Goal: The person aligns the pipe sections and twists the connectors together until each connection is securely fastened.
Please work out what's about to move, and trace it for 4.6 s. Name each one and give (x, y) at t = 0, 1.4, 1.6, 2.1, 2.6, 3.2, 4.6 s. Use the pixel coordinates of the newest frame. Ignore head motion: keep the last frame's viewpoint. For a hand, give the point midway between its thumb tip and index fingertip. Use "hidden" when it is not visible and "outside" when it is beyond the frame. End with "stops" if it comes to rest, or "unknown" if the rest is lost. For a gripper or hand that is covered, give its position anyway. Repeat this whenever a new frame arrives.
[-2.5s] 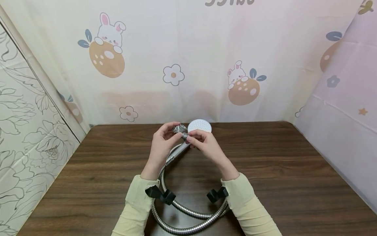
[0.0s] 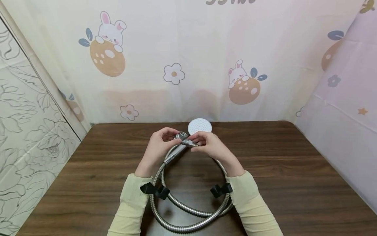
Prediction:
chrome angle valve: (182, 137) (187, 153) (188, 154) (187, 158) (188, 162) stops
left hand: (186, 137) (188, 153) (190, 155) (191, 158) (192, 162) stops
right hand: (195, 146) (205, 157) (207, 159) (207, 163) (208, 166) stops

